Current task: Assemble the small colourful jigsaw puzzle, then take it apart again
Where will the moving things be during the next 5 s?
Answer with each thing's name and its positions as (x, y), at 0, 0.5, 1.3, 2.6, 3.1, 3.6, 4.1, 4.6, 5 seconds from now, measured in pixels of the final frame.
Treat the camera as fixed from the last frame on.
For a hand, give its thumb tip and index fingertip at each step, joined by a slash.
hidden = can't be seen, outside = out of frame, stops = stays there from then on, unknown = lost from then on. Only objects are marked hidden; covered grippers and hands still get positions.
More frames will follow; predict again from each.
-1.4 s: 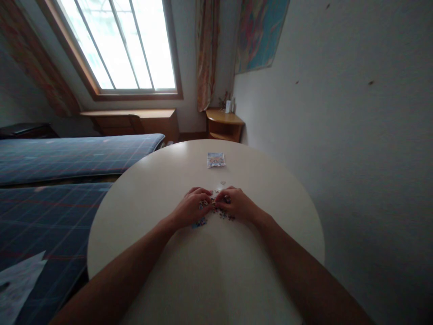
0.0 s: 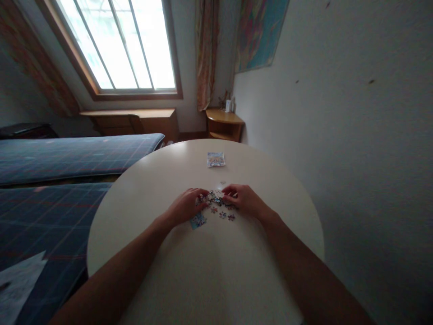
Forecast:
left hand: (206, 203)/(209, 195) (212, 207)/(215, 196) (211, 200)/(214, 195) (213, 198)/(214, 200) (209, 195)/(210, 195) (216, 203)/(213, 204) (205, 201)/(206, 189) (207, 201)/(208, 198) (211, 204)/(212, 197)
right hand: (223, 197)/(221, 195) (229, 204)/(232, 203) (217, 199)/(213, 193) (218, 197)/(216, 201) (220, 193)/(218, 194) (216, 199)/(216, 204) (231, 213)/(230, 201) (232, 206)/(230, 205) (230, 203)/(228, 202)

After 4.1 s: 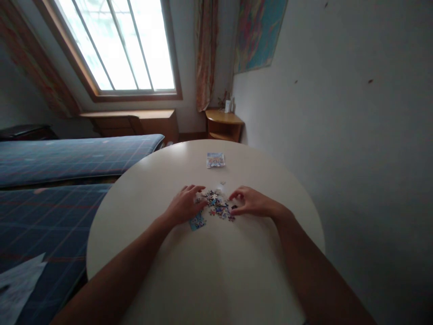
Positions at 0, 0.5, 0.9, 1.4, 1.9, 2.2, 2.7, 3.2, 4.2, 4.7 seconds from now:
left hand: (205, 201)/(206, 190) (207, 201)/(208, 198) (211, 204)/(211, 198) (208, 199)/(211, 195) (213, 205)/(215, 198) (215, 209)/(217, 201) (204, 205)/(202, 201) (203, 206)/(207, 201) (203, 209)/(203, 203) (205, 206)/(207, 205)
right hand: (231, 214)/(230, 201) (232, 206)/(230, 205) (230, 203)/(228, 202) (227, 202)/(227, 201) (223, 210)/(224, 207) (228, 214)/(228, 206) (225, 211)/(225, 207) (227, 211)/(226, 205) (225, 203)/(217, 204) (223, 197)/(217, 198)

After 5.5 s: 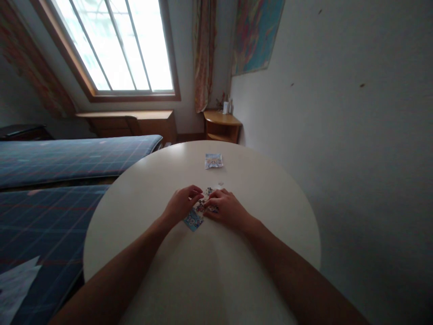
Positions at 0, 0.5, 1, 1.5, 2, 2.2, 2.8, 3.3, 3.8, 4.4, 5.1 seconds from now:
blue jigsaw puzzle section: (194, 220) (194, 220) (194, 220) (194, 220) (193, 220) (193, 220) (201, 212) (206, 210) (206, 212) (209, 214) (209, 214)
left hand: (202, 196)/(202, 195) (200, 193)/(203, 194) (208, 198)/(208, 197) (209, 199)/(208, 198) (191, 223)/(190, 209) (192, 221)/(191, 212) (203, 205)/(202, 204) (201, 196)/(201, 202) (198, 197)/(203, 200) (193, 201)/(198, 196) (194, 204)/(199, 202)
right hand: (204, 215)/(204, 208) (211, 198)/(212, 200) (210, 197)/(208, 194) (208, 200)/(210, 199) (215, 220)/(212, 210) (215, 214)/(214, 208) (206, 215)/(206, 208) (207, 217)/(207, 205) (210, 209)/(208, 205) (215, 205)/(206, 200) (216, 199)/(212, 198)

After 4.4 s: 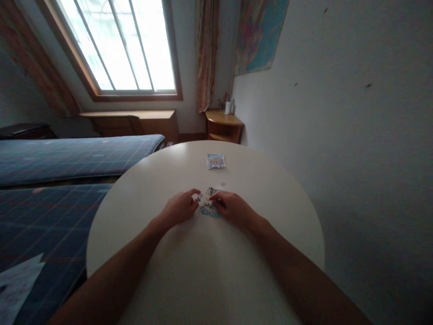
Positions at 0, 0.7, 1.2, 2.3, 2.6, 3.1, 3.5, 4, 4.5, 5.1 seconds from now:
left hand: (195, 201)/(200, 196) (197, 204)/(201, 201) (194, 206)/(202, 202) (209, 201)/(210, 200) (209, 200)/(210, 201) (204, 199)/(206, 199) (210, 221)/(210, 215) (209, 215)/(208, 212) (208, 209)/(208, 208) (212, 215)/(211, 212)
right hand: (217, 205)/(209, 200) (218, 199)/(214, 198) (218, 199)/(214, 198) (215, 200)/(212, 196) (214, 200)/(211, 197) (219, 197)/(214, 190) (217, 219)/(217, 209) (216, 216)/(215, 213) stops

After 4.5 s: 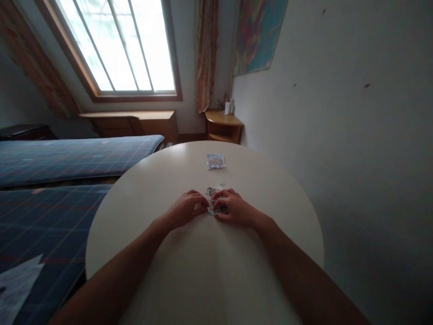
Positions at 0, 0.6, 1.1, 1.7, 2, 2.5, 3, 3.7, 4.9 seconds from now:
small colourful jigsaw puzzle pieces: (212, 204) (212, 205) (212, 200) (211, 202) (211, 201) (214, 201) (206, 203) (211, 200) (179, 194)
left hand: (208, 210)/(208, 209) (212, 215)/(211, 212) (209, 206)/(209, 206) (203, 201)/(201, 202) (195, 208)/(190, 205) (193, 211)/(192, 209) (199, 197)/(199, 196) (199, 194)/(202, 191) (169, 174)/(179, 172)
right hand: (216, 216)/(214, 212) (216, 216)/(213, 213) (214, 210)/(213, 207) (216, 208)/(216, 206) (218, 204)/(217, 200) (220, 214)/(220, 191) (217, 208)/(209, 202) (224, 199)/(223, 183) (173, 203)/(178, 189)

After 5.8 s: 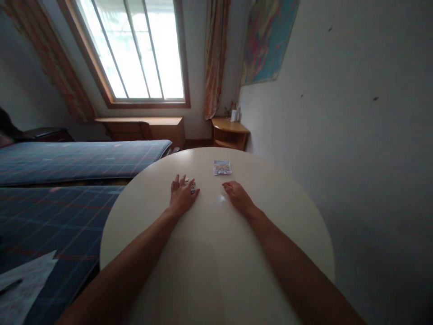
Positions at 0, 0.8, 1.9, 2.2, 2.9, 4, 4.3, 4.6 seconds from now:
small colourful jigsaw puzzle pieces: (187, 189) (184, 188) (198, 190) (219, 204) (216, 205) stops
left hand: (199, 189)/(196, 179) (217, 205)/(220, 195) (206, 194)/(203, 183) (224, 212)/(226, 196) (213, 208)/(214, 206) (211, 200)/(215, 195) stops
right hand: (225, 185)/(222, 185) (221, 202)/(224, 189) (221, 203)/(224, 190) (232, 199)/(227, 195) (225, 210)/(225, 207) (226, 197)/(223, 194) (224, 199)/(225, 200) (226, 198)/(226, 200)

